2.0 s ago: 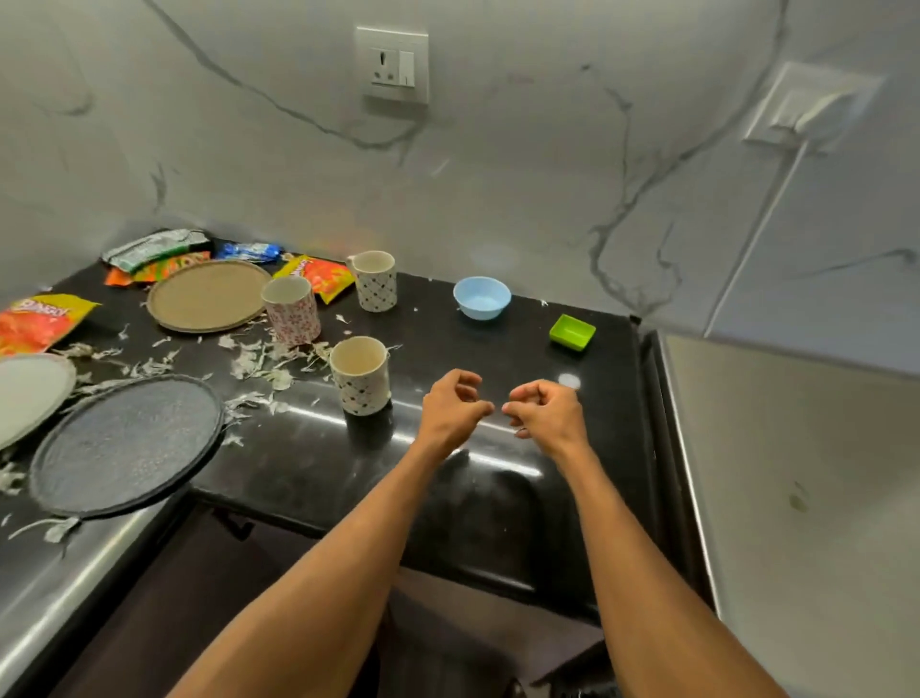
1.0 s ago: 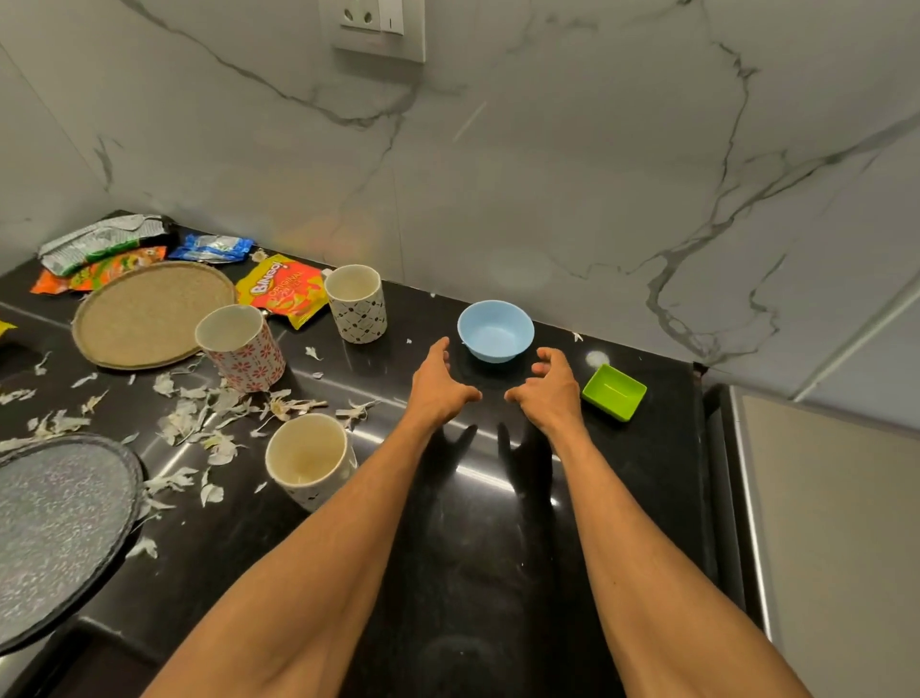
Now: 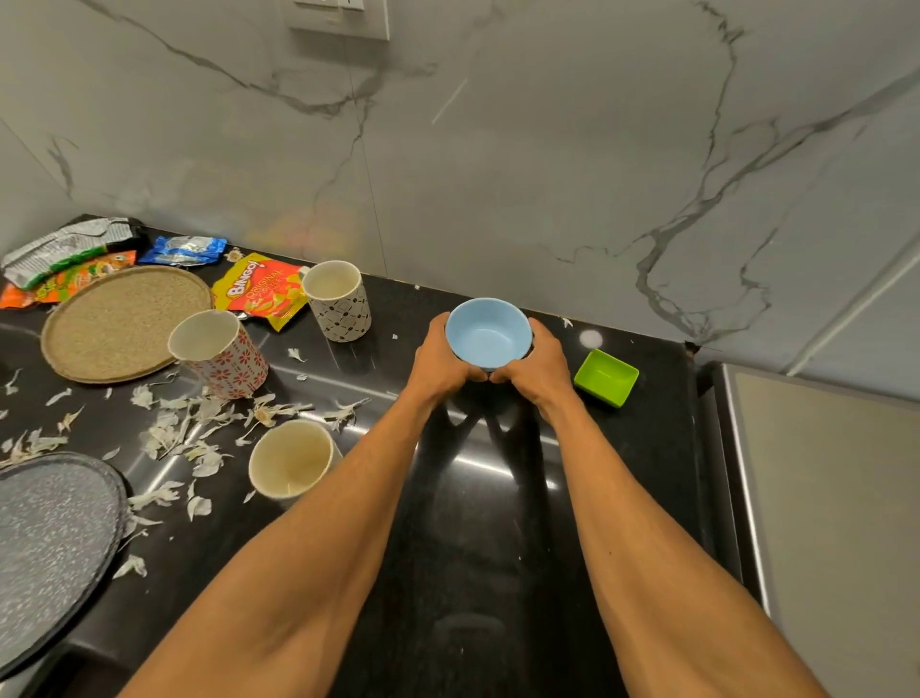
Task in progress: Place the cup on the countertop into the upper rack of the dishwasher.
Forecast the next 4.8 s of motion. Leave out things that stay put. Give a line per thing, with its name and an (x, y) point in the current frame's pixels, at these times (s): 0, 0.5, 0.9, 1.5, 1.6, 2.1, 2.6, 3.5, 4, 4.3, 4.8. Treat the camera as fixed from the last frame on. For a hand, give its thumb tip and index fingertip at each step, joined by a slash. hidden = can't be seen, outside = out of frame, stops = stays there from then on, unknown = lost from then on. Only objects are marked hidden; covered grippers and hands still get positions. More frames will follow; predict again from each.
light blue bowl: (489, 334) (562, 415) (726, 628) outside outside outside outside outside outside outside outside
left hand: (492, 372)/(460, 317) (576, 473)/(529, 390) outside/(688, 575) outside outside outside outside outside outside outside outside
right hand: (487, 375)/(511, 324) (550, 450)/(595, 393) (706, 665)/(782, 612) outside outside outside outside outside outside outside outside

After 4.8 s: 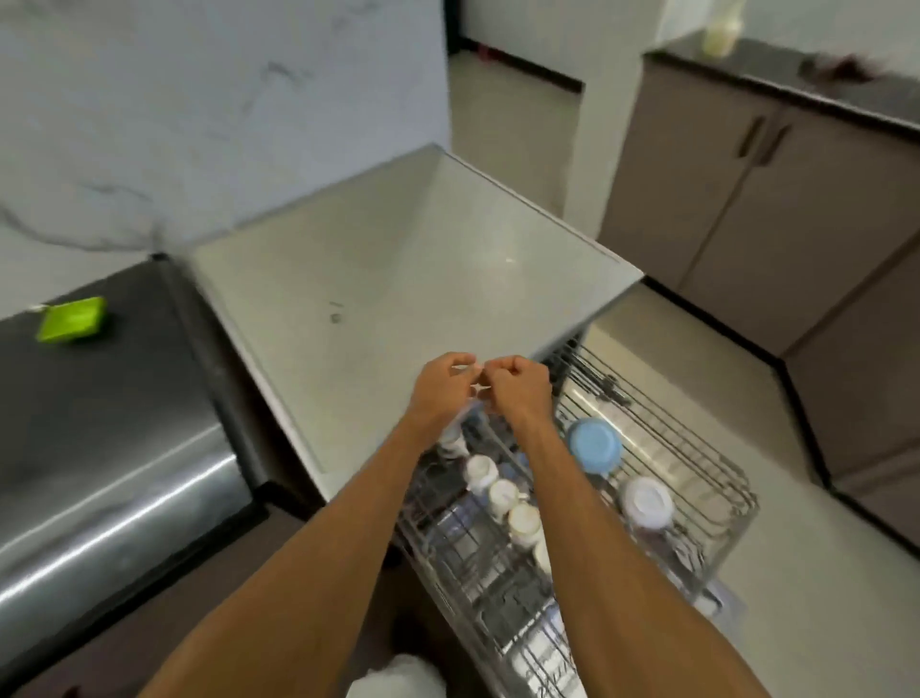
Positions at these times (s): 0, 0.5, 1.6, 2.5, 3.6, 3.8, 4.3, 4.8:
small green square bowl: (72, 319) (72, 319) (72, 319) (77, 326) (143, 397) (204, 386) (403, 358) (536, 375)
left hand: (477, 370)/(477, 366) (145, 389)/(146, 384) (57, 360)/(19, 335) (69, 370)/(43, 327) (135, 443)/(122, 371) (190, 424)/(184, 358) (387, 401)/(379, 328) (518, 411)/(510, 337)
right hand: (485, 373)/(479, 375) (198, 383)/(198, 382) (101, 345)/(112, 304) (101, 349)/(109, 302) (168, 432)/(179, 360) (229, 427)/(240, 350) (427, 402)/(431, 331) (557, 423)/(553, 366)

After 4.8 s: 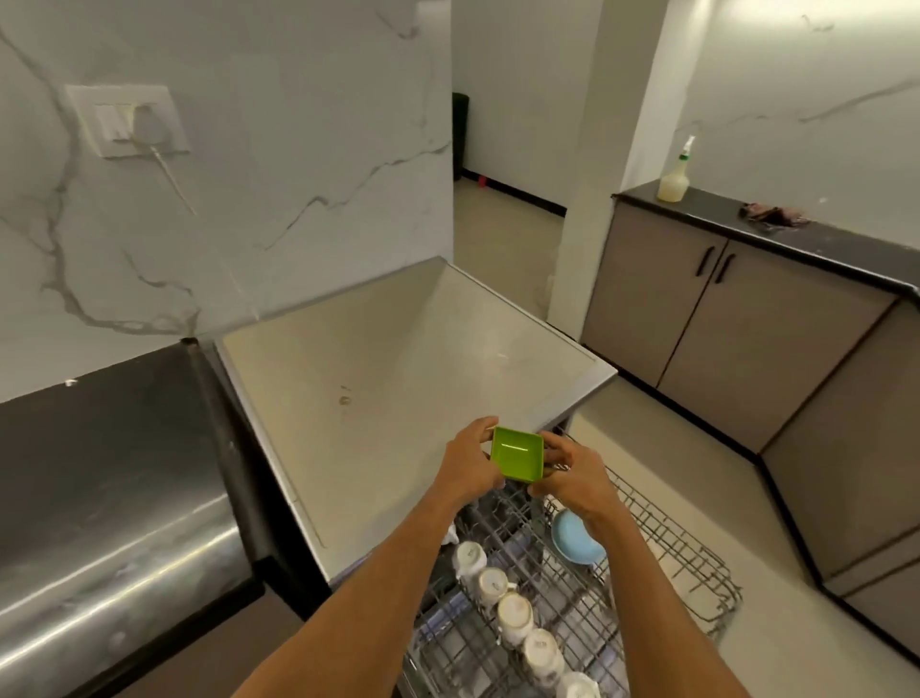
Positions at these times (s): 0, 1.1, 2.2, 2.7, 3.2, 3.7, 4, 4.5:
small green square bowl: (517, 453) (566, 571) (542, 493) (542, 499) stops
left hand: (502, 487)/(495, 419) (556, 575)/(556, 558) (527, 492)/(527, 482) (530, 498)/(532, 491) (519, 508)/(521, 493) (482, 522)/(487, 517) (370, 525)/(372, 514) (29, 642)/(26, 628)
right hand: (537, 498)/(532, 445) (568, 586)/(585, 585) (533, 503)/(545, 502) (528, 515)/(534, 504) (534, 523)/(535, 512) (495, 536)/(489, 529) (400, 505)/(396, 516) (72, 612)/(62, 625)

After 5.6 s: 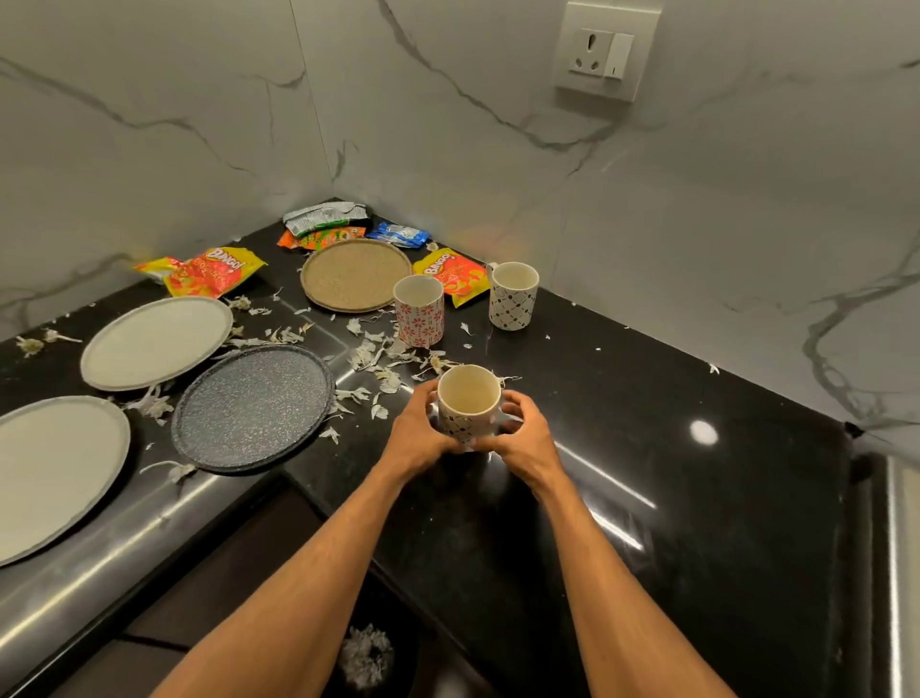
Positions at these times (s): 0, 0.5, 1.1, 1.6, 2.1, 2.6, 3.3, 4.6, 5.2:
cream mug with black lattice pattern: (469, 402) (468, 403) (489, 457) (544, 596) outside outside outside outside outside
left hand: (468, 454)/(446, 387) (474, 454)/(453, 388) (486, 517)/(480, 441) (529, 676)/(538, 560) outside outside outside outside outside
right hand: (465, 446)/(498, 396) (464, 446)/(478, 388) (473, 511)/(508, 443) (511, 662)/(567, 583) outside outside outside outside outside

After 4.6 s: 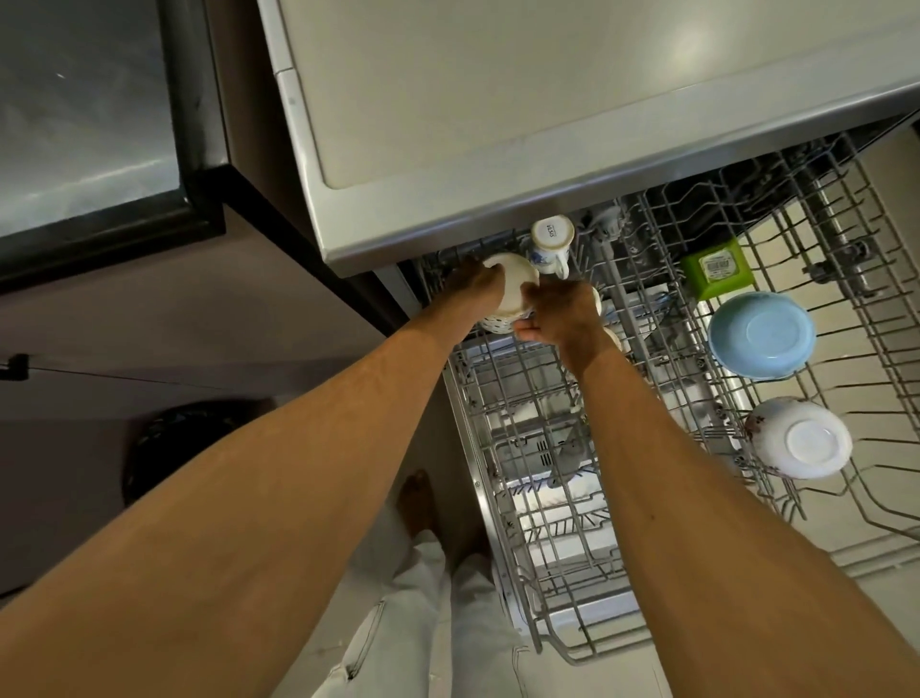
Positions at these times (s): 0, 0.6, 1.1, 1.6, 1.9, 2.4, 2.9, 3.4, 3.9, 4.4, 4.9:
cream mug with black lattice pattern: (507, 289) (498, 296) (485, 295) stops
left hand: (497, 268)/(474, 264) (479, 270)/(457, 253) (377, 356)/(389, 308) outside outside outside outside outside outside outside outside
right hand: (525, 292)/(522, 299) (511, 306)/(517, 300) (413, 355)/(408, 356) outside outside outside outside outside outside outside outside

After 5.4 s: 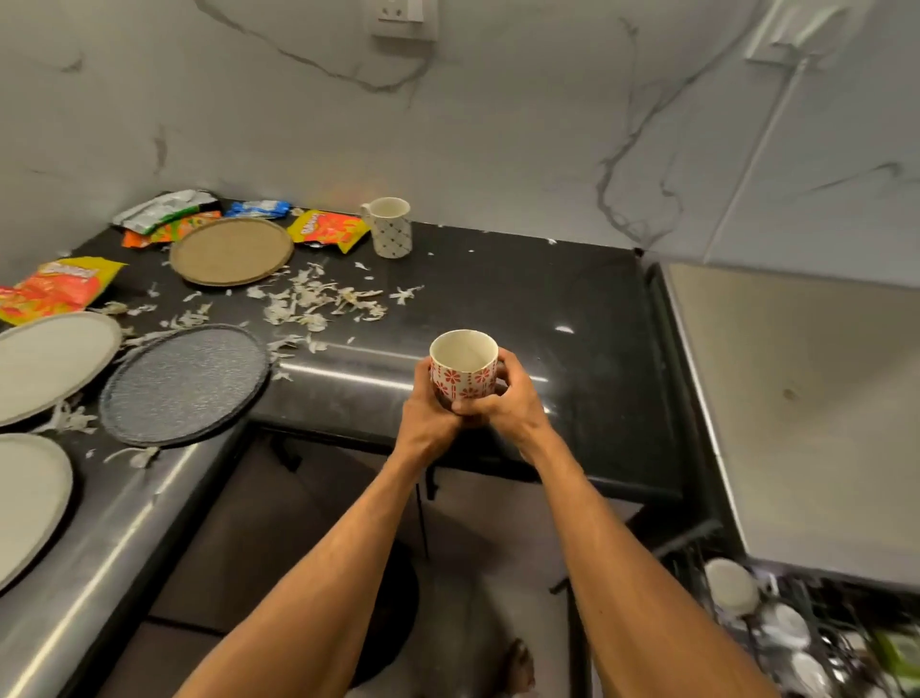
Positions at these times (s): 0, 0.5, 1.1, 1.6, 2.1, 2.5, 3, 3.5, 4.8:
red floral mug: (464, 367) (651, 450) (847, 667) (802, 692) (770, 659) (769, 655) (761, 653) (807, 672) hidden
left hand: (486, 414)/(450, 363) (680, 520)/(629, 438) outside/(805, 635) (802, 685)/(769, 647) (754, 657)/(736, 628) (747, 656)/(737, 629) (747, 667)/(732, 646) (742, 652)/(756, 648) (387, 371)/(387, 351)
right hand: (454, 408)/(482, 353) (633, 498)/(667, 435) (834, 682)/(832, 660) outside/(797, 680) (773, 687)/(766, 673) (771, 675)/(769, 672) (761, 687)/(753, 671) (768, 690)/(768, 692) (412, 355)/(413, 344)

